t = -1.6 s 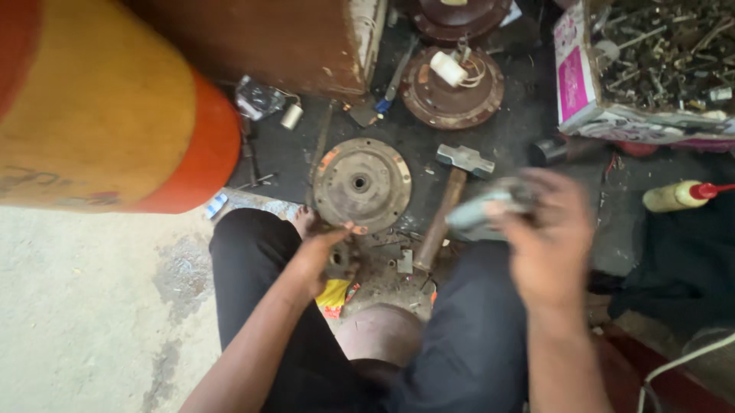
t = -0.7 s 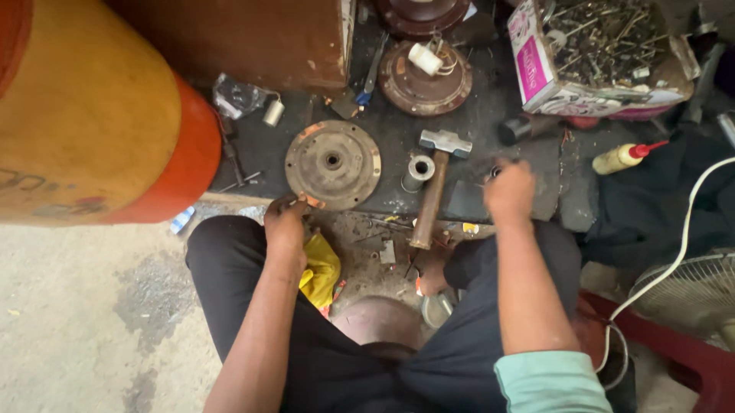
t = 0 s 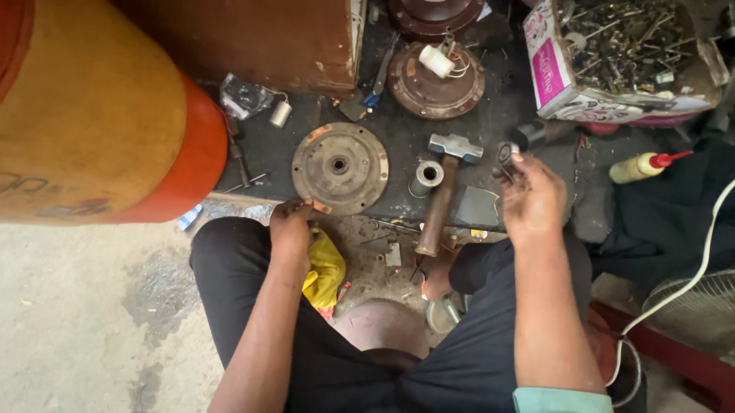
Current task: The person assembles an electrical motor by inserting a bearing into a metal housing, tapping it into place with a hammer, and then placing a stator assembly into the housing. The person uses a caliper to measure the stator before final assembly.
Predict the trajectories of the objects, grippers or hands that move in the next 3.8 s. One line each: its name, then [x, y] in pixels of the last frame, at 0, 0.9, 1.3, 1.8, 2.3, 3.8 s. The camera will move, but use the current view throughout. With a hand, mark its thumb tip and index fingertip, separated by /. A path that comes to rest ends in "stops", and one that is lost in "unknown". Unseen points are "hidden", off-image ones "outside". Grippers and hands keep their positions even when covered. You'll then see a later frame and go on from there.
small ball bearing: [506, 154] [523, 153] [502, 164] [492, 165] [506, 162] [504, 159]
right hand: [521, 158]/[514, 154] [524, 151]/[528, 147] [503, 158]/[519, 148] [510, 157]/[519, 145] [522, 153]/[517, 154] [496, 171]/[504, 157]

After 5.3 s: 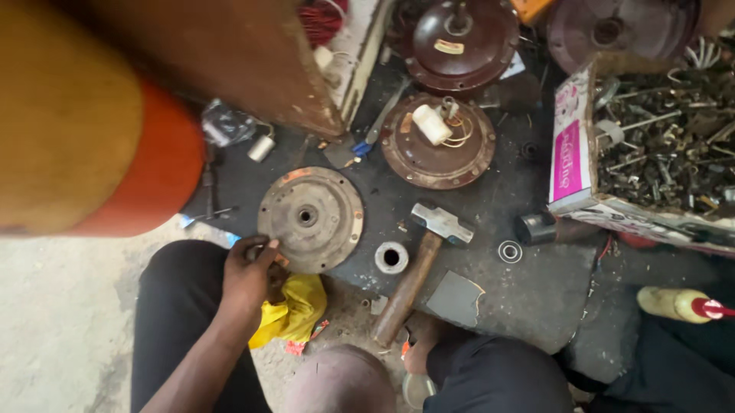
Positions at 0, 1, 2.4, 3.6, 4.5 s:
round metal motor housing cover: [309, 219] [309, 219] [309, 219] [326, 212] [264, 187]
hollow steel cylinder: [392, 257] [392, 257] [392, 257] [413, 244] [378, 240]
thick metal ring: hidden hidden hidden [375, 320] [339, 308]
left hand: [275, 245]/[268, 241] [282, 244]/[276, 242] [274, 244]/[269, 244] [297, 235]/[298, 236] [224, 214]/[220, 223]
right hand: [454, 333]/[457, 329] outside unknown

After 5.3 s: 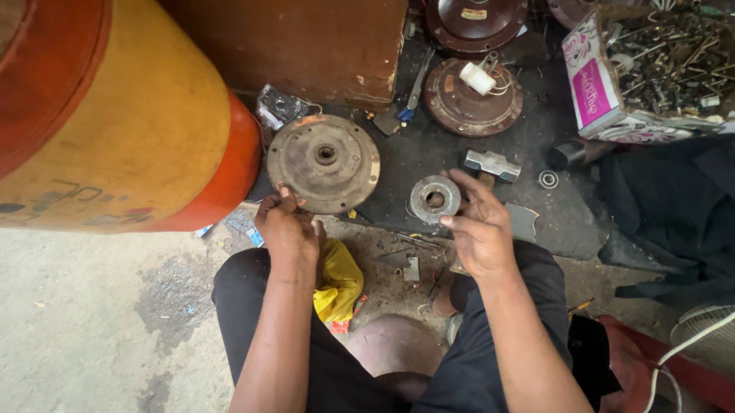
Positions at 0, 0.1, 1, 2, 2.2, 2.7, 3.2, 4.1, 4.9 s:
round metal motor housing cover: [324, 162] [323, 163] [328, 165] [331, 158] [373, 164] [426, 195] stops
left hand: [288, 187]/[286, 194] [285, 189]/[285, 197] [289, 190]/[288, 196] [282, 188]/[289, 190] [311, 184]/[313, 192] [365, 199]/[364, 200] [370, 203]/[371, 207] [395, 193]/[390, 185] [404, 197]/[396, 179]
right hand: [445, 224]/[452, 174] [440, 225]/[449, 175] [416, 224]/[450, 174] [416, 223]/[449, 171] [477, 206]/[487, 168] [489, 200]/[488, 184] [488, 202]/[488, 190] [475, 196]/[479, 175] [463, 196]/[464, 173]

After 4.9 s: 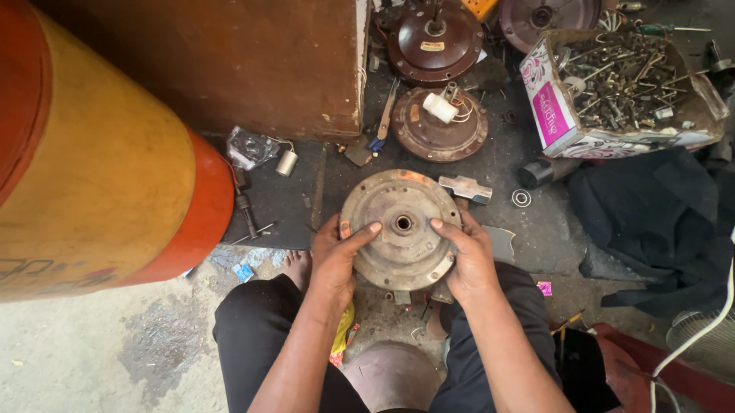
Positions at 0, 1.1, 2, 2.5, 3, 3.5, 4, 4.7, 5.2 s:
round metal motor housing cover: [401, 228] [401, 229] [400, 229] [399, 228] [398, 228] [398, 228] [399, 229] [393, 231] [372, 248]
left hand: [377, 228]/[369, 210] [375, 227]/[367, 209] [372, 226]/[366, 213] [372, 226]/[365, 212] [368, 225]/[364, 210] [370, 226]/[364, 210] [364, 224]/[361, 216] [360, 232]/[353, 216] [319, 242]/[323, 231]
right hand: [436, 223]/[436, 199] [439, 226]/[435, 203] [436, 230]/[434, 208] [435, 228]/[433, 205] [437, 227]/[432, 205] [434, 227]/[429, 207] [435, 231]/[432, 206] [575, 203]/[582, 194] [724, 88]/[729, 75]

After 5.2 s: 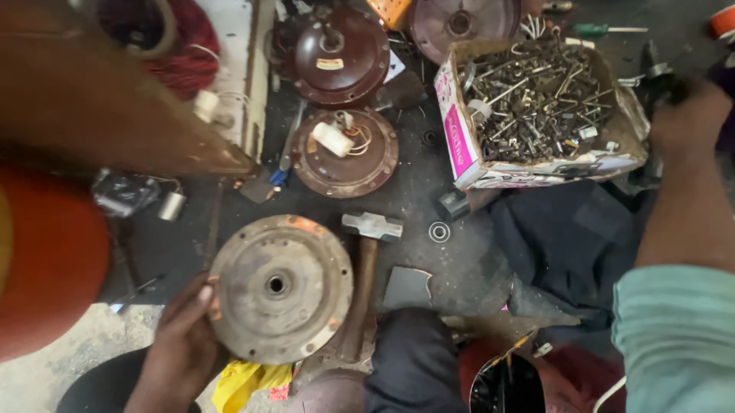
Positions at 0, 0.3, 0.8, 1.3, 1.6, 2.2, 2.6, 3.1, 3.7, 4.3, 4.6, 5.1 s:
round metal motor housing cover: [280, 288] [264, 303] [272, 291] [290, 272] [279, 283] [286, 275] stops
steel punch rod: hidden hidden hidden [560, 235] [296, 280] [294, 229] [309, 225] [303, 211] [300, 210] [293, 212] [297, 220] [300, 225]
hammer with wooden handle: [364, 275] [364, 275] [364, 275] [364, 275] [364, 275] [364, 275] [368, 257] [367, 298] [99, 388] [214, 294] [238, 286] [256, 295]
left hand: [210, 290]/[225, 271] [191, 291]/[216, 276] [216, 284]/[225, 269] [249, 271]/[236, 236] [253, 282]/[237, 239] [300, 263]/[303, 245] [294, 259]/[295, 231] [301, 250]/[302, 226] [298, 244]/[301, 222] [299, 242]/[297, 223] [296, 244]/[299, 228] [298, 244]/[301, 230]
right hand: [658, 92]/[663, 77] [614, 81]/[616, 73] unknown

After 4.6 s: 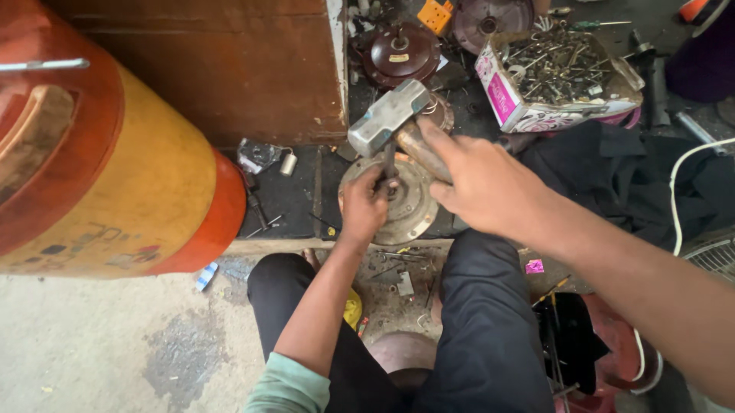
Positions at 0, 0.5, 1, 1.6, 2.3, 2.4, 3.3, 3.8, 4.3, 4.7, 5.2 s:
round metal motor housing cover: [389, 197] [389, 197] [389, 197] [389, 197] [389, 197] [389, 197] [389, 197] [389, 197] [389, 197] [391, 197] [338, 216]
steel punch rod: [389, 164] [391, 169] [393, 162] [392, 172] [389, 173] [389, 153] [376, 161] [366, 157] [372, 158] [357, 156] [293, 170]
hammer with wooden handle: [413, 142] [428, 142] [443, 70] [417, 148] [448, 150] [475, 155] [487, 178] stops
left hand: [389, 183]/[391, 171] [389, 184]/[392, 172] [391, 185]/[391, 170] [389, 187]/[394, 168] [391, 181]/[390, 171] [392, 182]/[392, 174] [387, 188]/[387, 183] [379, 185]/[378, 172] [382, 187]/[383, 180] [365, 184]/[365, 180] [308, 197]/[332, 198]
right hand: [438, 187]/[430, 117] [448, 184]/[448, 113] [449, 144]/[466, 81] [448, 190]/[435, 127] [470, 196]/[468, 130] [483, 198]/[486, 138] [467, 231]/[459, 202] [471, 222]/[462, 195] [435, 180]/[453, 166] [424, 192]/[418, 190] [340, 278]/[344, 234]

